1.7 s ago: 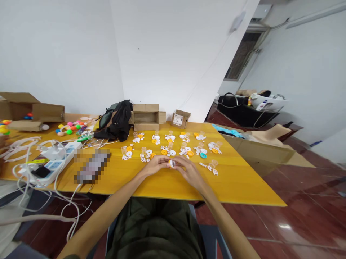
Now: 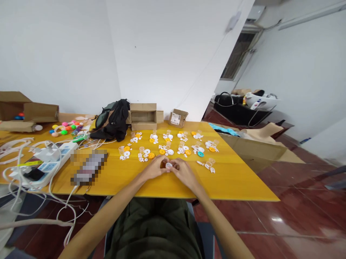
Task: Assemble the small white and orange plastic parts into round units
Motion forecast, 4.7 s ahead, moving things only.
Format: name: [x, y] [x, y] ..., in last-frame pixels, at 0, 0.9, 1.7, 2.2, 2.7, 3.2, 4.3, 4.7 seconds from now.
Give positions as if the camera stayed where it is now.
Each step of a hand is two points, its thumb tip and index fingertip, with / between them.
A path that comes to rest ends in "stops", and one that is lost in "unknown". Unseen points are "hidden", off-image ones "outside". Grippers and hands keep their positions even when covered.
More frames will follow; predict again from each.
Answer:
small white plastic piece: [200, 163] hidden [167, 160] [166, 158] [166, 156] stops
small white perforated plastic plate: [207, 166] [207, 166] [207, 166] [196, 162] [185, 158] [172, 154] [168, 155] [167, 154]
left hand: [170, 170]/[169, 166] [169, 172]/[170, 166] [168, 164]/[169, 161] [168, 161]/[168, 157] [169, 159]/[168, 154] stops
right hand: [168, 166]/[166, 167] [195, 163]/[189, 164] [167, 159]/[167, 161] [207, 167]/[199, 162] [198, 164]/[193, 165] [170, 151]/[170, 154] [166, 157]/[166, 155] [168, 156]/[164, 158]

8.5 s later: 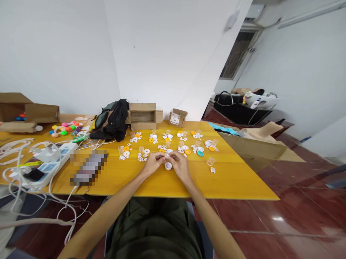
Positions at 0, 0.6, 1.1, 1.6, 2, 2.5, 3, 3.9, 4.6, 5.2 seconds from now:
small white plastic disc: [212, 170] [212, 170] [212, 170] [198, 164] [187, 159] [173, 153] [166, 151] stops
left hand: [169, 158]/[169, 158] [170, 159]/[169, 158] [168, 157]/[166, 154] [165, 153]/[165, 152] [165, 153]/[165, 154] [163, 151]/[162, 151] [163, 152]/[163, 153] [166, 154]/[165, 155] stops
right hand: [166, 155]/[166, 158] [167, 155]/[167, 157] [185, 158]/[180, 158] [208, 169]/[204, 168] [186, 160]/[187, 163] [171, 155]/[170, 152] [167, 153]/[165, 151] [168, 152]/[164, 151] stops

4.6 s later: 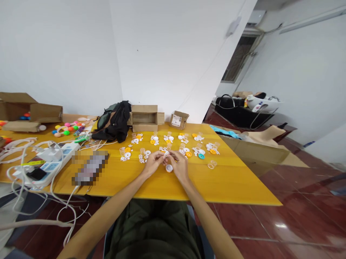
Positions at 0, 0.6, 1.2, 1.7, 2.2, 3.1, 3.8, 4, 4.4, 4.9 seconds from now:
small white plastic piece: [166, 154] [166, 154] [166, 155] [167, 156] [175, 158] hidden hidden hidden hidden hidden
small white plastic disc: [167, 153] [167, 154] [168, 154] [169, 155] [175, 158] [170, 166] stops
left hand: [168, 156]/[167, 158] [168, 156]/[167, 159] [168, 156]/[167, 160] [169, 157]/[167, 159] [171, 170]/[171, 159] [171, 171]/[172, 166] [170, 171]/[172, 167] [170, 171]/[172, 167] [170, 170]/[171, 168] [170, 171]/[171, 169]
right hand: [168, 155]/[165, 153] [167, 156]/[163, 153] [167, 156]/[164, 154] [167, 156]/[165, 156] [175, 158]/[173, 157] [170, 165]/[165, 164] stops

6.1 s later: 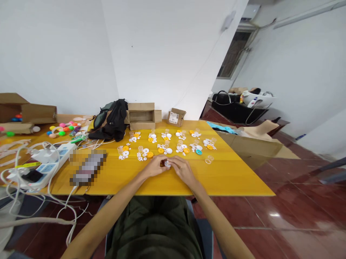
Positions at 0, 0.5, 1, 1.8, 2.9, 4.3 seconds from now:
left hand: [168, 168]/[169, 167] [169, 167]/[170, 164] [170, 167]/[171, 164] [172, 167]/[171, 163] [171, 167]/[170, 165] [169, 165]/[169, 156]

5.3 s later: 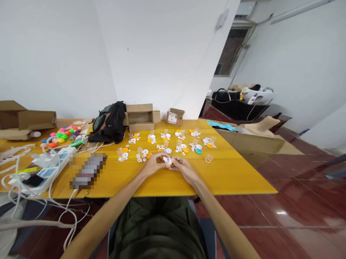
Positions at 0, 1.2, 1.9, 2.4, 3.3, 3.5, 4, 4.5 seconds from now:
round white and orange plastic base: [169, 163] [168, 161] [167, 159] stops
left hand: [171, 166]/[170, 159] [169, 165]/[169, 157] [169, 161]/[167, 155] [168, 160]/[165, 155] [169, 160]/[167, 155] [169, 160]/[166, 156] [167, 160]/[167, 156] [168, 162]/[168, 159]

